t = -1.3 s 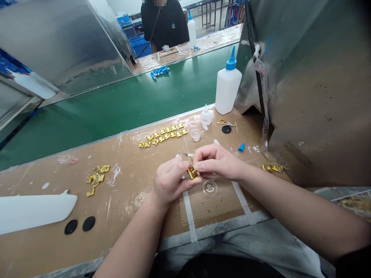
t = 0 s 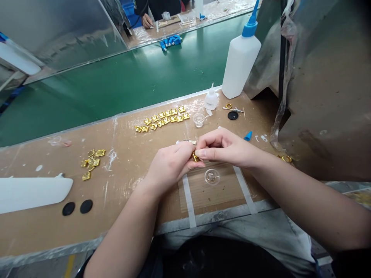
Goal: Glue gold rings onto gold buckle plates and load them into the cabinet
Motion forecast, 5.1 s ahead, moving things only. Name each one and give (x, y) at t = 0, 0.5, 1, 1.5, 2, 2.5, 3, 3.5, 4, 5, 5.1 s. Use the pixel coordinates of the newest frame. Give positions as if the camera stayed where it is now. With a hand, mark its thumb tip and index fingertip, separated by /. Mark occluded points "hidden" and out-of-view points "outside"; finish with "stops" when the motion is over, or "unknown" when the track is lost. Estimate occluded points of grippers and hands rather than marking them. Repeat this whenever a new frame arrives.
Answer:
gold buckle plate with ring: (195, 156) (194, 135) (191, 141) (190, 142) (191, 140) (189, 141) (189, 138) (189, 139) (193, 140) stops
left hand: (205, 161)/(189, 163) (197, 150)/(194, 136) (189, 137)/(199, 134) (190, 136)/(196, 142) (190, 136)/(197, 136) (189, 139)/(191, 147) (191, 140)/(198, 141) (191, 140)/(197, 132) (194, 140)/(198, 132) (196, 139)/(201, 133) (195, 139)/(202, 134)
right hand: (195, 156)/(204, 164) (198, 134)/(201, 141) (190, 151)/(194, 150) (194, 140)/(193, 140) (197, 140)/(194, 141) (194, 139)/(193, 143) (193, 139)/(192, 144) (202, 126)/(202, 131) (201, 115)/(211, 123) (209, 110)/(219, 121) (207, 116)/(218, 126)

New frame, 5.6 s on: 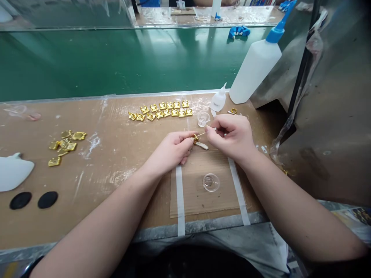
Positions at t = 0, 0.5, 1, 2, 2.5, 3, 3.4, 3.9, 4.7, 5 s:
gold buckle plate with ring: (195, 139) (195, 139) (195, 140) (195, 140) (196, 140) (196, 140) (195, 137) (197, 124) (198, 134) (197, 138)
thin glue applicator stick: (201, 134) (199, 136) (200, 136) (199, 136) (200, 136) (200, 137) (209, 117) (208, 118) stops
left hand: (198, 142)/(206, 138) (197, 142)/(205, 145) (196, 142)/(200, 149) (197, 143)/(200, 148) (198, 142)/(204, 147) (198, 141)/(203, 147) (196, 141)/(203, 135) (202, 128)/(205, 120) (197, 140)/(201, 129) (195, 144)/(200, 136)
right hand: (208, 129)/(218, 139) (205, 131)/(216, 140) (204, 132)/(216, 139) (201, 132)/(214, 138) (201, 132)/(213, 138) (200, 133)/(213, 139) (215, 109)/(223, 125) (209, 115)/(212, 118) (205, 137)/(203, 137) (203, 142)/(201, 141)

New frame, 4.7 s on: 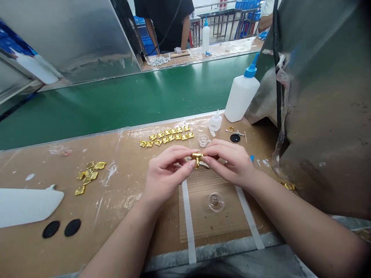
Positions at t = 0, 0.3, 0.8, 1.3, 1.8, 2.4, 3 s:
gold buckle plate with ring: (197, 158) (197, 162) (197, 167) (200, 175) (202, 182) (203, 190) (201, 193)
left hand: (196, 163)/(199, 154) (196, 167)/(198, 160) (194, 168)/(199, 164) (196, 177)/(201, 170) (195, 185)/(202, 176) (204, 188)/(200, 186) (209, 192)/(201, 188)
right hand: (203, 160)/(201, 160) (202, 165)/(200, 164) (202, 168)/(200, 166) (205, 178)/(202, 170) (208, 183)/(203, 177) (206, 190)/(205, 186) (203, 194)/(207, 189)

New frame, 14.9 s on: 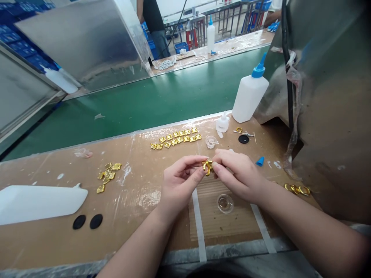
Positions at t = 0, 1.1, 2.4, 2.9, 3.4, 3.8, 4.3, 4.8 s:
gold buckle plate with ring: (208, 166) (196, 159) (153, 146) stops
left hand: (208, 169)/(207, 159) (199, 162)/(196, 159) (148, 141)/(143, 141) unknown
right hand: (214, 165)/(218, 176) (208, 153)/(212, 165) (290, 254)/(280, 250) outside outside/(269, 277) (272, 276)/(262, 268) outside/(258, 273) (265, 270)/(257, 265)

